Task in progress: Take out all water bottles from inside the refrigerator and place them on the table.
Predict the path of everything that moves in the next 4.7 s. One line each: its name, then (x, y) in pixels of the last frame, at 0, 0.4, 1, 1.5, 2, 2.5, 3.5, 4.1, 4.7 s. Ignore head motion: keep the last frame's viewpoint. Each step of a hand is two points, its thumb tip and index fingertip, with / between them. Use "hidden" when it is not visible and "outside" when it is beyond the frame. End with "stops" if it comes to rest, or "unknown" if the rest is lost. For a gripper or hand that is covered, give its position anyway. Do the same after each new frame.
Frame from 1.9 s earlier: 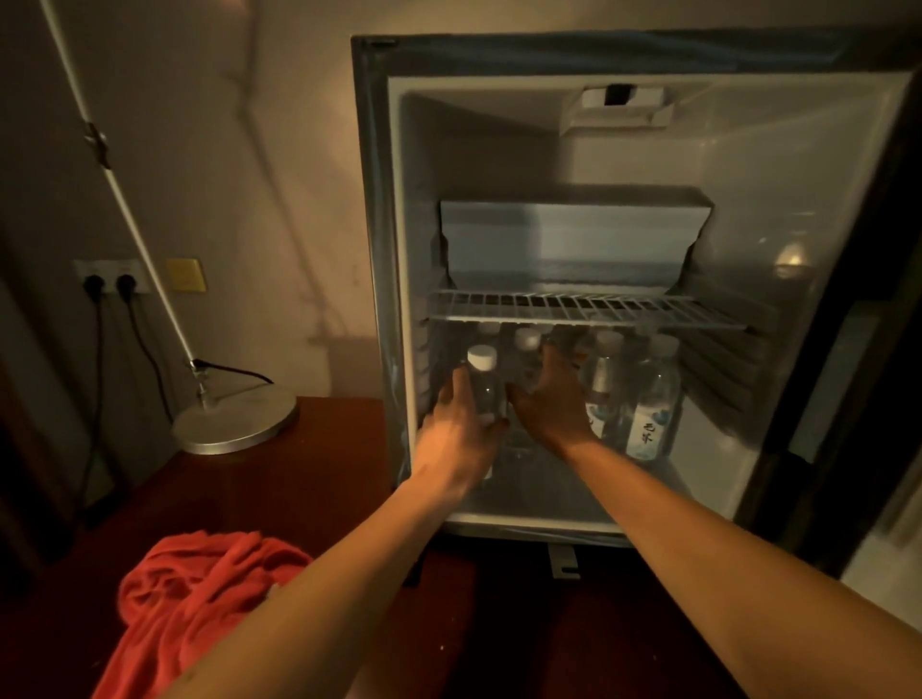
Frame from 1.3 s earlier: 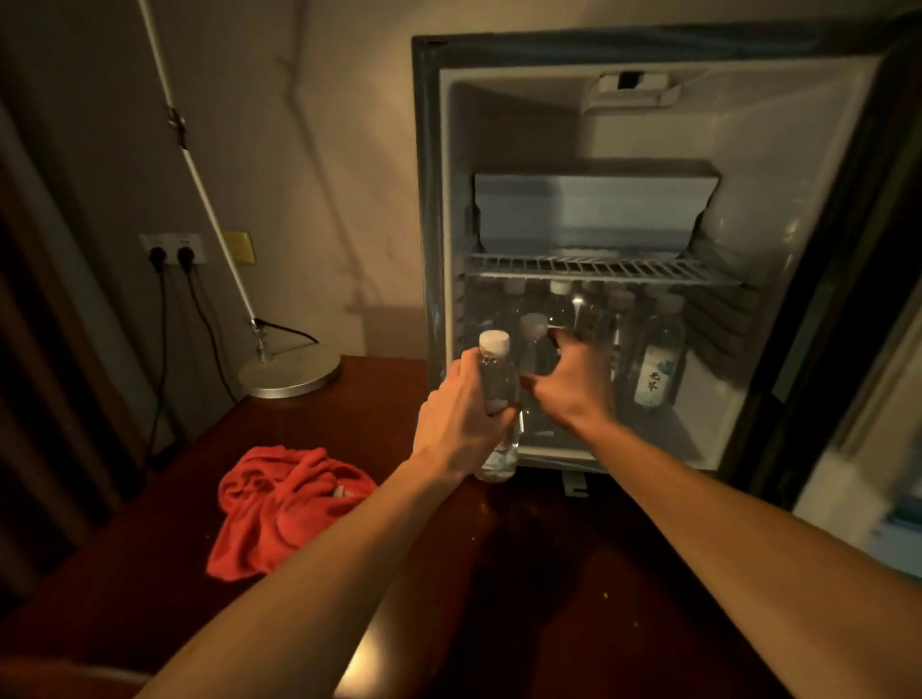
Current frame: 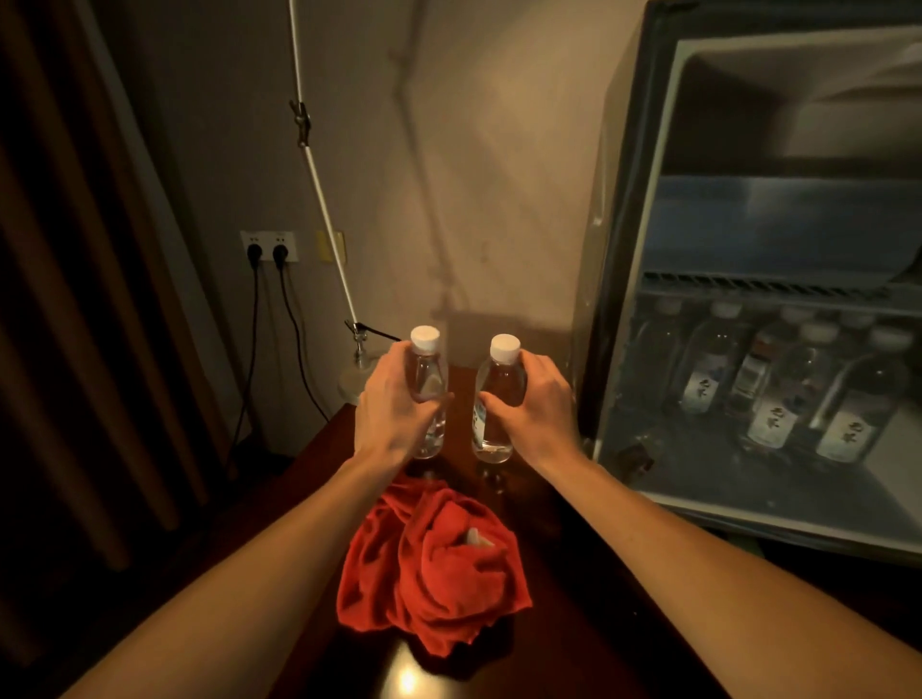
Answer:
clear water bottle with white cap: (498, 399) (490, 408) stops
clear plastic wrapper scrap: (634, 460) (634, 460) (634, 460) (634, 460) (644, 462) (655, 465) outside hidden hidden
left hand: (454, 397)/(421, 351) (451, 409)/(423, 367) (460, 448)/(445, 440) (664, 512)/(652, 499) (709, 499)/(681, 436) (665, 474)/(629, 428) outside unknown
right hand: (480, 394)/(507, 359) (472, 399)/(499, 362) (503, 452)/(511, 404) (697, 490)/(703, 471) (744, 504)/(743, 456) (649, 468)/(633, 428) outside unknown

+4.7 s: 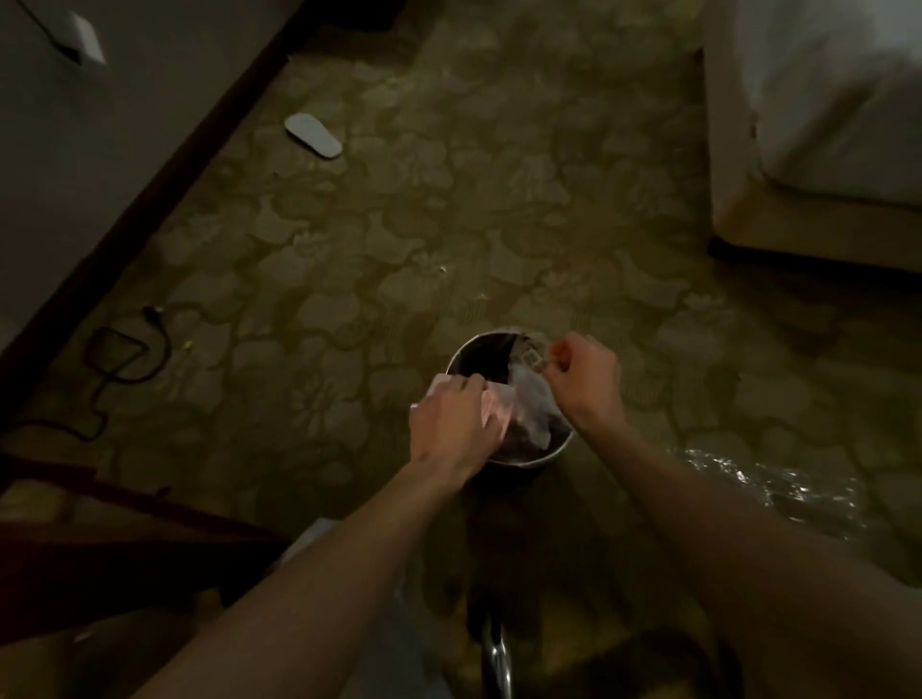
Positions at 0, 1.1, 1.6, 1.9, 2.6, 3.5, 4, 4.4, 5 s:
left hand: (499, 413)/(483, 374) (379, 405)/(369, 363) outside unknown
right hand: (554, 361)/(554, 354) (414, 393)/(410, 371) outside unknown

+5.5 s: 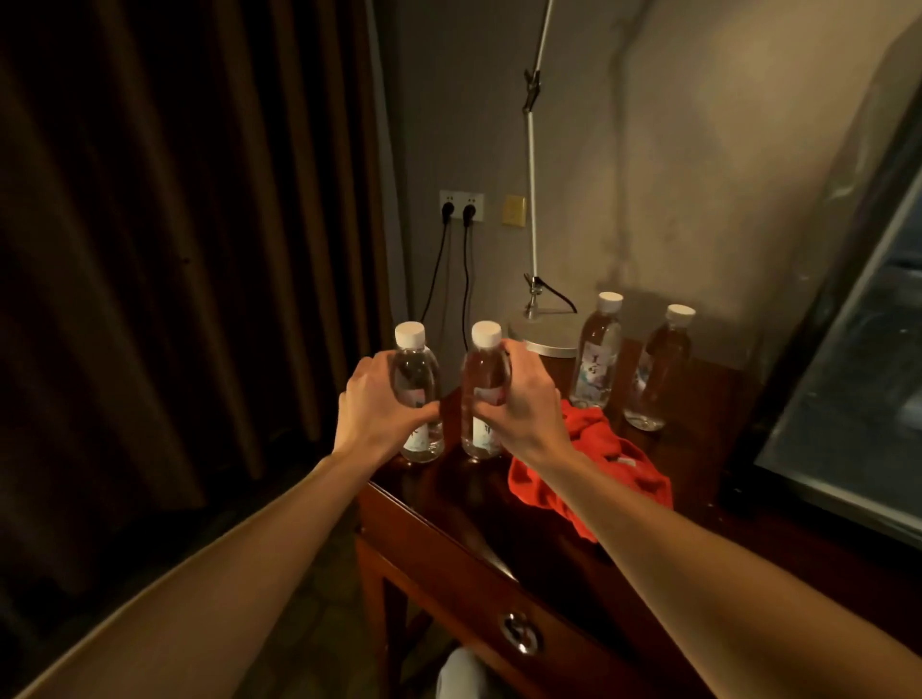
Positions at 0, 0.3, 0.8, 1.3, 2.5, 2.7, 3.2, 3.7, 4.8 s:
clear water bottle with white cap: (887, 350) (887, 350) (887, 350) (887, 350) (897, 344) (908, 349) outside outside (622, 358)
clear water bottle with white cap: outside outside outside outside outside outside outside outside (695, 389)
left hand: (442, 404)/(402, 357) (453, 408)/(414, 374) (462, 450)/(434, 455) (774, 490)/(741, 470) outside/(884, 306) outside/(897, 307) outside outside (649, 359)/(619, 318)
right hand: (469, 397)/(491, 351) (459, 397)/(487, 345) (553, 415)/(558, 374) (851, 470)/(864, 433) outside outside outside outside (666, 374)/(717, 336)

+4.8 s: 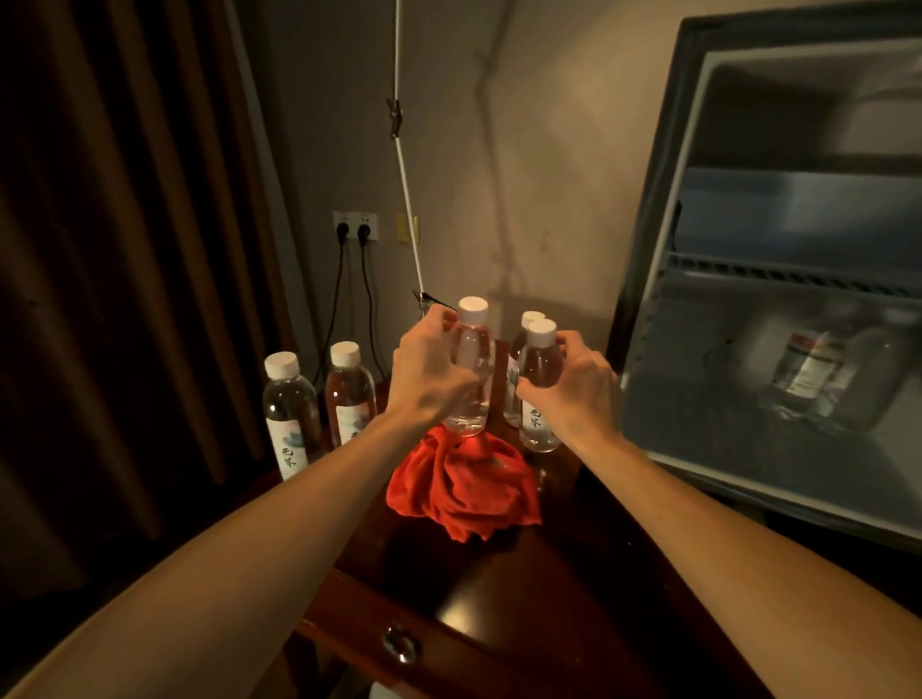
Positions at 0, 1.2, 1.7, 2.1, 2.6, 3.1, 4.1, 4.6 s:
clear water bottle with white cap: (468, 366) (530, 389) stops
clear water bottle with white cap: (540, 386) (572, 409) (573, 413) (569, 419) (569, 410) stops
water bottle with red-striped label: (808, 366) (808, 366) (808, 366) (808, 366) (808, 366) (808, 366) (786, 363) (749, 396)
clear water bottle with white cap: (869, 375) (869, 375) (869, 375) (869, 375) (869, 375) (869, 375) (848, 371) (815, 417)
left hand: (493, 365)/(464, 330) (547, 391)/(527, 351) (549, 406)/(528, 349) (525, 413)/(512, 371) (673, 456)/(670, 447) (792, 417)/(777, 385) (824, 379)/(791, 338) (797, 421)/(749, 354)
right hand: (514, 376)/(552, 338) (555, 402)/(584, 369) (556, 399)/(584, 377) (554, 404)/(581, 387) (694, 430)/(726, 394) (829, 399)/(872, 367) (820, 364)/(879, 338) (786, 410)/(861, 368)

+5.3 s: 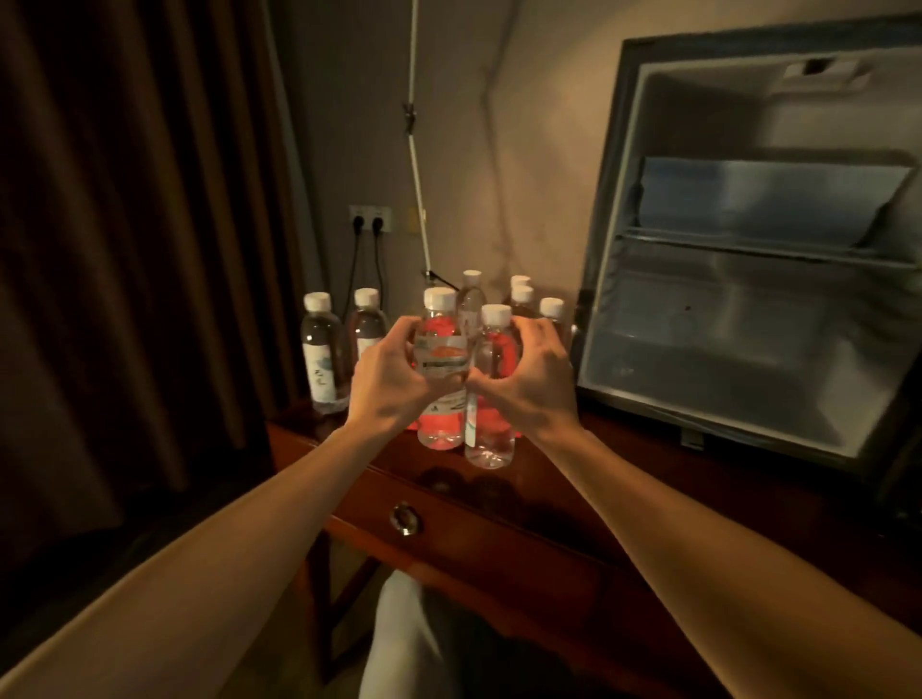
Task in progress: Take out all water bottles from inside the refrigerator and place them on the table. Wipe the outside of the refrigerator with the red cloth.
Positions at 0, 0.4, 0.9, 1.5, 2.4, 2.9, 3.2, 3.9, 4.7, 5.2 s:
water bottle with red-striped label: (441, 368) (339, 386) (345, 374) stops
clear water bottle with white cap: (491, 386) (395, 388) (390, 375) stops
left hand: (471, 374)/(434, 334) (373, 388)/(332, 346) (364, 386)/(333, 353) (362, 409)/(340, 399) (603, 386)/(576, 368) (720, 388)/(703, 364) (878, 431)/(866, 407) outside unknown
right hand: (459, 364)/(502, 323) (359, 380)/(400, 336) (360, 365)/(393, 330) (388, 375)/(425, 338) (608, 379)/(631, 346) (764, 382)/(785, 364) outside outside unknown

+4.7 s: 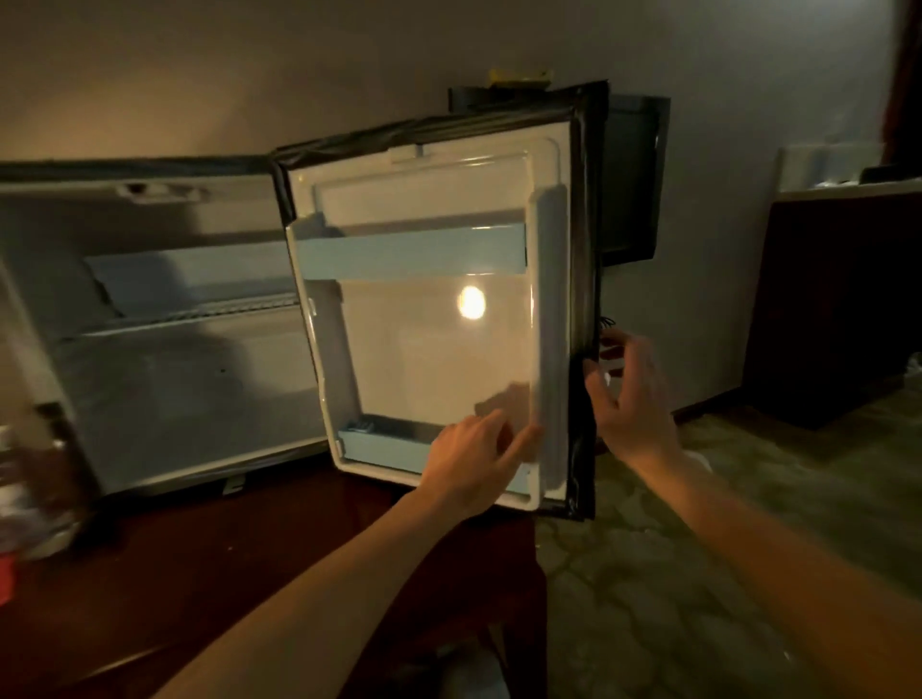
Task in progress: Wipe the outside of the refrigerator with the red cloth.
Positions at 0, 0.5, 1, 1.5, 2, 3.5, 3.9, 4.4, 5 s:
mini fridge door: (439, 310) (310, 375) (132, 349) (138, 326) (166, 308) (166, 319) stops
red cloth: (6, 579) (6, 579) (6, 579) (6, 579) (6, 579) outside (172, 497) (166, 480) (127, 464)
left hand: (542, 427)/(508, 452) (216, 497)/(236, 531) outside outside (17, 487)/outside (23, 554)/(15, 541) (106, 604)/(105, 523) (71, 455)/(89, 415) (41, 384)/(51, 350)
right hand: (591, 357)/(599, 332) (296, 530)/(318, 460) outside outside (13, 441)/(9, 421) outside/(27, 550) (159, 486)/(165, 449) (98, 494)/(118, 393) (73, 418)/(54, 371)

